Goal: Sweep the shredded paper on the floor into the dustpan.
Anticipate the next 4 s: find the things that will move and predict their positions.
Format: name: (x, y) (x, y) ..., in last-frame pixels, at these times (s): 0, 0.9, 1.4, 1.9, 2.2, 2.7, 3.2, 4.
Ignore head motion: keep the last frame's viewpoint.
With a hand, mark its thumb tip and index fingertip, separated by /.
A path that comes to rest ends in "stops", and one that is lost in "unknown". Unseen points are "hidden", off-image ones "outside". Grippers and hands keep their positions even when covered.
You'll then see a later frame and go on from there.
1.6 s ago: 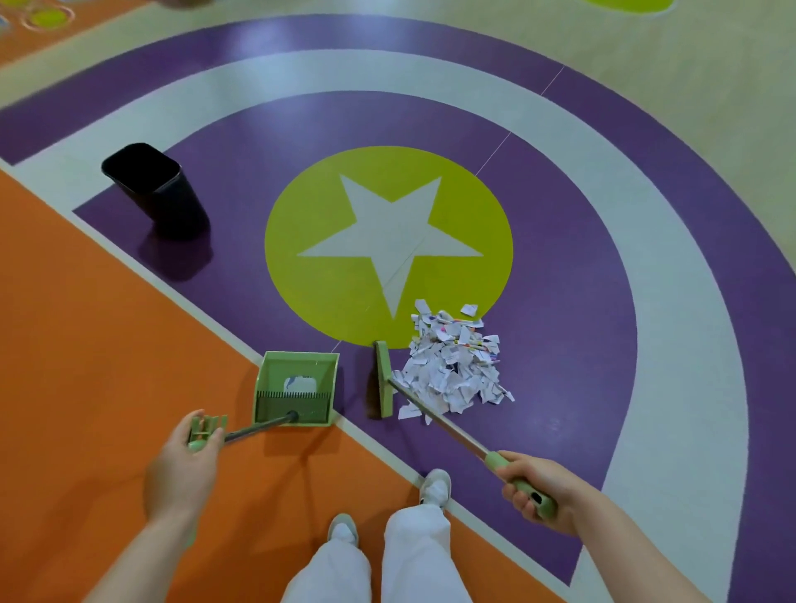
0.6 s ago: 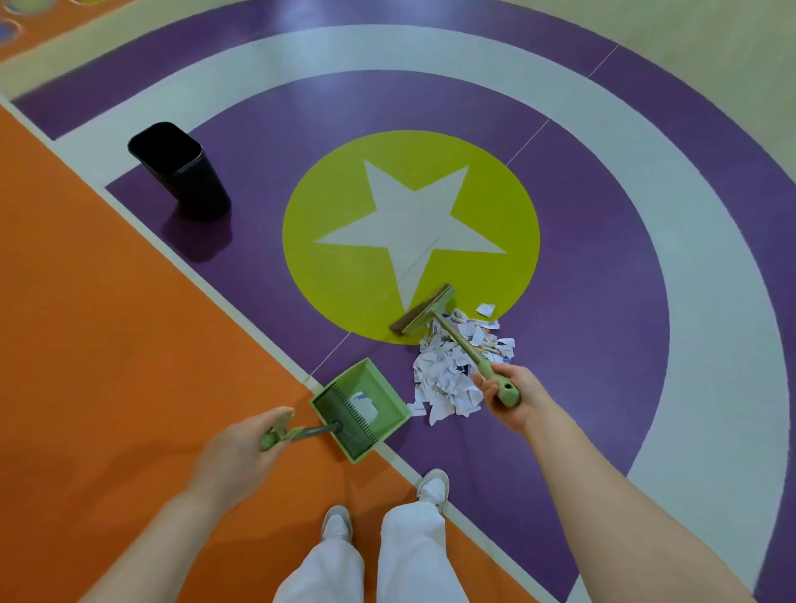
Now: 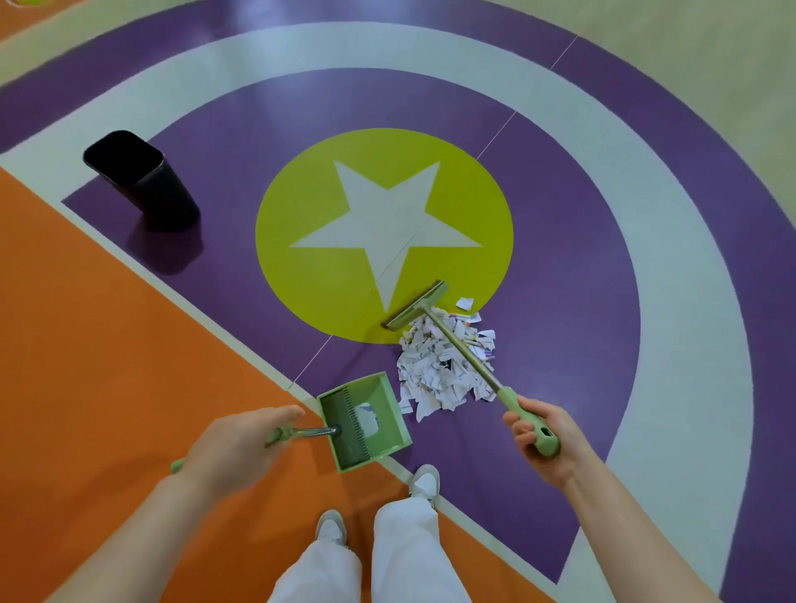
green long-handled dustpan: (357, 424) (326, 435) (310, 455) (294, 477) (294, 480) (297, 483) (293, 486) (300, 521)
green broom with metal shaft: (460, 346) (514, 410) (443, 449) (366, 495) (341, 503) (347, 513) (365, 522) (444, 512)
pile of shredded white paper: (444, 361) (444, 361) (403, 383) (345, 419) (332, 421) (326, 422) (319, 425) (333, 425)
left hand: (287, 440)/(305, 411) (283, 444)/(294, 421) (281, 444)/(285, 428) (280, 436)/(288, 420) (282, 439)/(285, 424) (282, 446)/(287, 421) (269, 444)/(277, 421) (263, 473)/(268, 450)
right hand: (512, 402)/(505, 402) (535, 465)/(534, 473) (465, 523)/(464, 523) (383, 589)/(375, 586) outside/(361, 593) outside/(384, 600) outside outside/(458, 599)

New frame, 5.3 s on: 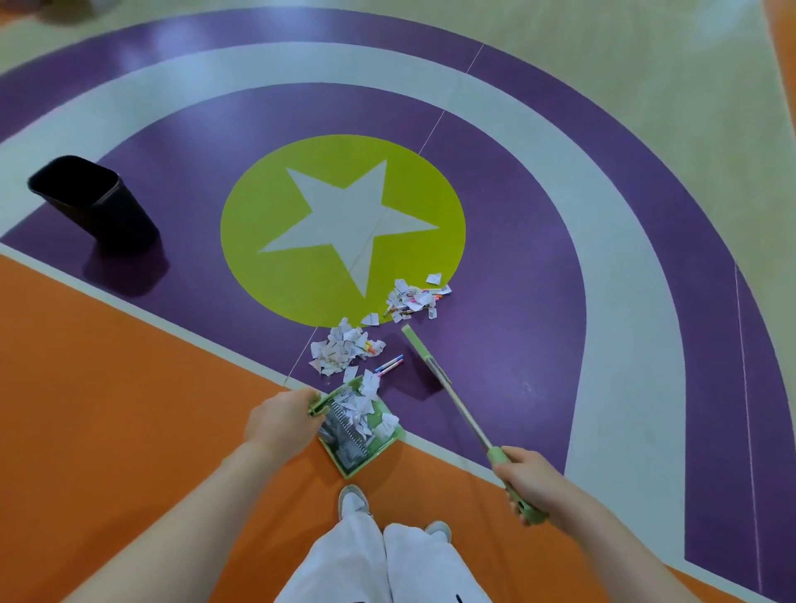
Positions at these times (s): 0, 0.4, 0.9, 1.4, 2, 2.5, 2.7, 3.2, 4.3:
green long-handled dustpan: (348, 434) (349, 436) (347, 435) (347, 434) (339, 439) (328, 439) (304, 441) (222, 443) (200, 429)
green broom with metal shaft: (455, 399) (428, 421) (447, 417) (413, 445) (448, 409) (442, 376) (416, 367) (368, 333) (288, 391)
pile of shredded white paper: (357, 373) (354, 378) (353, 375) (350, 384) (336, 378) (336, 378) (336, 378) (302, 352) (234, 401)
left hand: (321, 405)/(319, 396) (325, 408)/(324, 397) (324, 406)/(321, 396) (321, 409)/(320, 400) (318, 414)/(313, 400) (263, 431)/(258, 414) (227, 443)/(221, 424) (162, 438)/(157, 422) (149, 432)/(145, 417)
right hand: (500, 463)/(490, 461) (461, 474)/(457, 478) (507, 467)/(496, 456) (461, 500)/(457, 502) (518, 471)/(509, 450) (497, 426)/(488, 422) (463, 407)/(457, 400) (407, 373)/(406, 369) (350, 427)/(345, 407)

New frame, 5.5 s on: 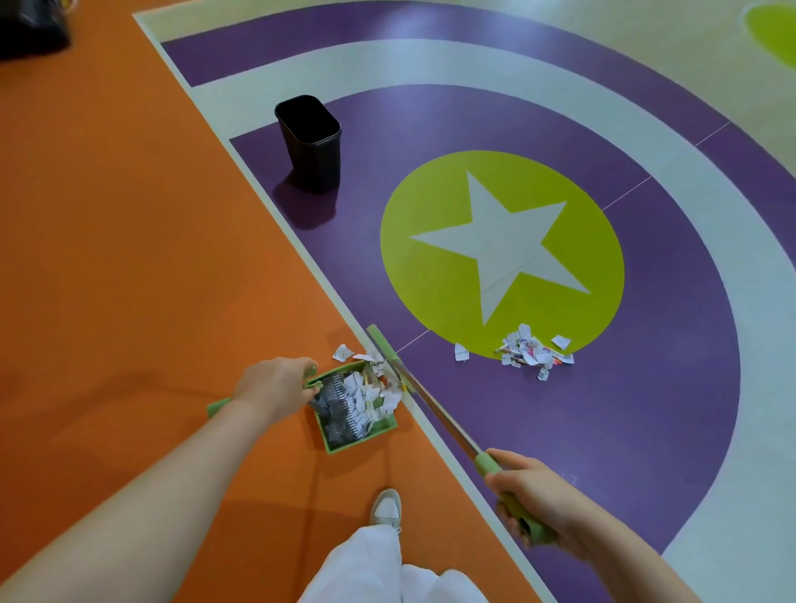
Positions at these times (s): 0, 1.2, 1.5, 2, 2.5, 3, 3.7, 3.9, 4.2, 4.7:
green long-handled dustpan: (341, 408) (339, 414) (342, 420) (325, 431) (303, 456) (304, 454) (369, 361) (398, 341) (422, 325) (439, 324)
green broom with metal shaft: (434, 408) (394, 433) (420, 421) (431, 385) (399, 362) (408, 368) (545, 360) (558, 355) (526, 380) (579, 368)
pile of shredded white paper: (369, 394) (361, 401) (366, 409) (342, 407) (307, 423) (306, 424) (363, 338) (389, 319) (412, 304) (426, 306)
left hand: (320, 381)/(317, 360) (323, 387)/(319, 370) (318, 396)/(316, 379) (252, 479)/(248, 454) (203, 568)/(189, 552) (188, 573)/(172, 564) (278, 426)/(262, 416) (308, 398)/(295, 390) (342, 376)/(326, 369) (365, 353)/(352, 350)
right hand: (488, 483)/(477, 450) (435, 502)/(425, 488) (484, 493)/(467, 469) (509, 432)/(487, 416) (460, 382)/(460, 378) (466, 373)/(460, 375) (616, 389)/(608, 389) (644, 391)/(633, 394) (608, 411)/(598, 414) (659, 390)/(649, 394)

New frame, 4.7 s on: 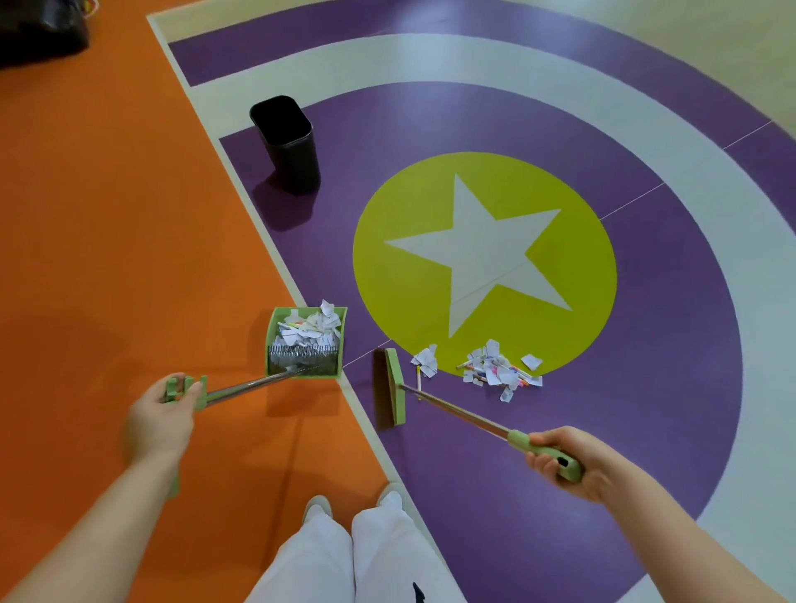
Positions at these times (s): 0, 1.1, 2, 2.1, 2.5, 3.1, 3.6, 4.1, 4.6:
green long-handled dustpan: (303, 352) (387, 282) (491, 322) (494, 322) (482, 324) (464, 351) (451, 348) (443, 344) (438, 341)
green broom with metal shaft: (453, 410) (461, 401) (608, 391) (619, 385) (675, 372) (667, 396) (589, 397) (527, 380) (529, 363)
pile of shredded white paper: (310, 329) (399, 272) (493, 307) (497, 305) (490, 313) (471, 353) (471, 353) (466, 342) (464, 338)
left hand: (197, 382)/(188, 378) (319, 271)/(311, 272) (407, 288)/(397, 286) (407, 293)/(397, 288) (417, 295)/(404, 292) (408, 314)/(404, 308) (414, 315)/(413, 293) (416, 307)/(411, 298) (414, 307)/(409, 297)
right hand: (531, 445)/(522, 448) (534, 458)/(520, 460) (707, 465)/(689, 465) (726, 463)/(707, 464) (751, 442)/(730, 434) (678, 443)/(678, 442) (589, 447)/(585, 441) (555, 453)/(541, 442) (535, 430)/(527, 421)

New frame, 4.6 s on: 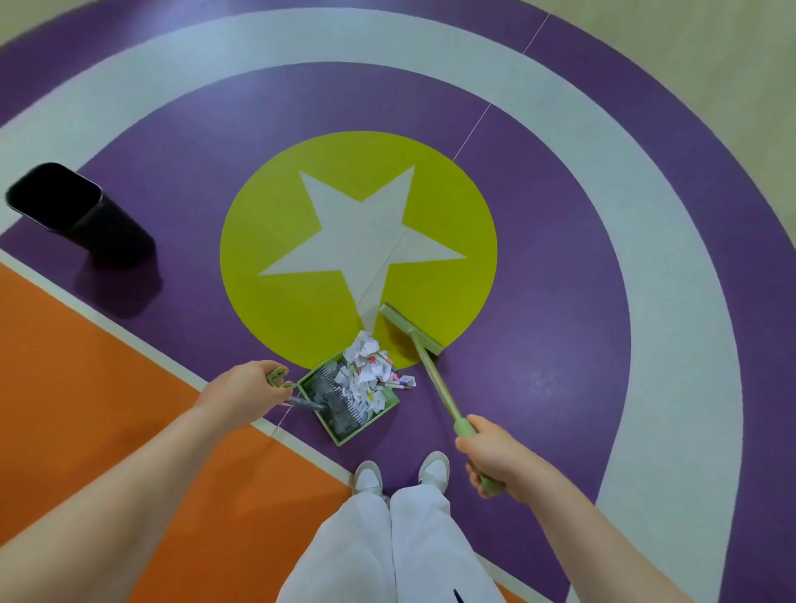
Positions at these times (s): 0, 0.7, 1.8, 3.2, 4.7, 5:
green long-handled dustpan: (338, 399) (335, 403) (323, 409) stops
green broom with metal shaft: (434, 377) (383, 418) (387, 357) (427, 423) (418, 425) (419, 397)
pile of shredded white paper: (367, 373) (356, 381) (353, 383) (354, 390) (342, 400) (346, 396)
right hand: (466, 446)/(457, 438) (438, 506)/(423, 489) (460, 426)/(446, 402) (469, 493)/(464, 508) (489, 509)/(471, 508) (463, 454)/(459, 437)

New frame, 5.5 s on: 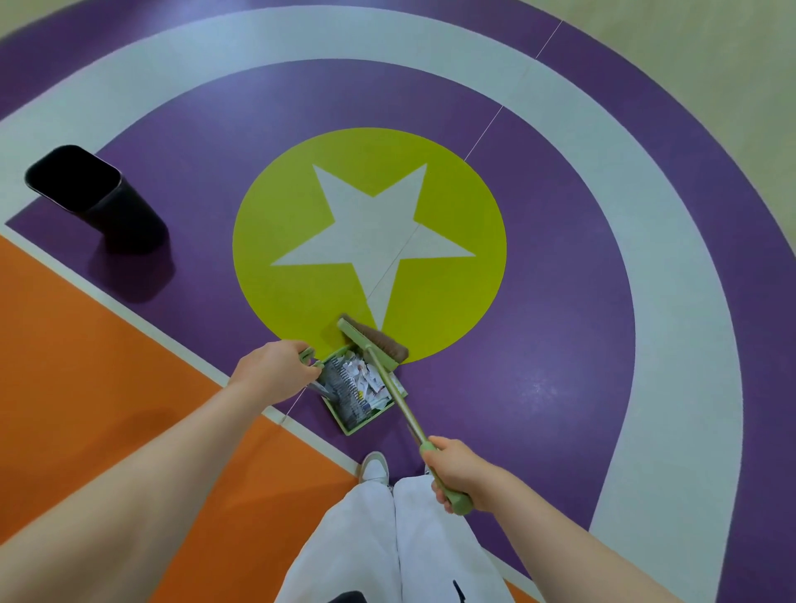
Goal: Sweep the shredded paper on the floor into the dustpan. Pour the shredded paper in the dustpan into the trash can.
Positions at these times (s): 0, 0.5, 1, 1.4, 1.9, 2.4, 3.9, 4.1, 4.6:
green long-handled dustpan: (350, 392) (350, 397) (358, 407) (361, 412) (367, 426) (363, 422) (193, 482) (147, 478) (55, 365)
green broom with metal shaft: (396, 394) (385, 412) (406, 418) (442, 405) (459, 375) (441, 438) (344, 421) (302, 390) (235, 283)
pile of shredded white paper: (367, 383) (373, 391) (372, 397) (377, 395) (382, 404) (373, 407) (185, 451) (139, 444) (49, 330)
left hand: (319, 360)/(311, 348) (313, 382)/(311, 358) (316, 411)/(323, 386) (338, 435)/(337, 409) (320, 426)/(316, 414) (326, 432)/(321, 414) (117, 581)/(112, 564) (38, 584)/(61, 543) outside
right hand: (433, 453)/(425, 460) (435, 480)/(421, 479) (459, 482)/(448, 493) (507, 470)/(490, 469) (501, 430)/(491, 426) (510, 498)/(497, 482) (422, 463)/(410, 462) (372, 438)/(362, 429) (294, 335)/(290, 323)

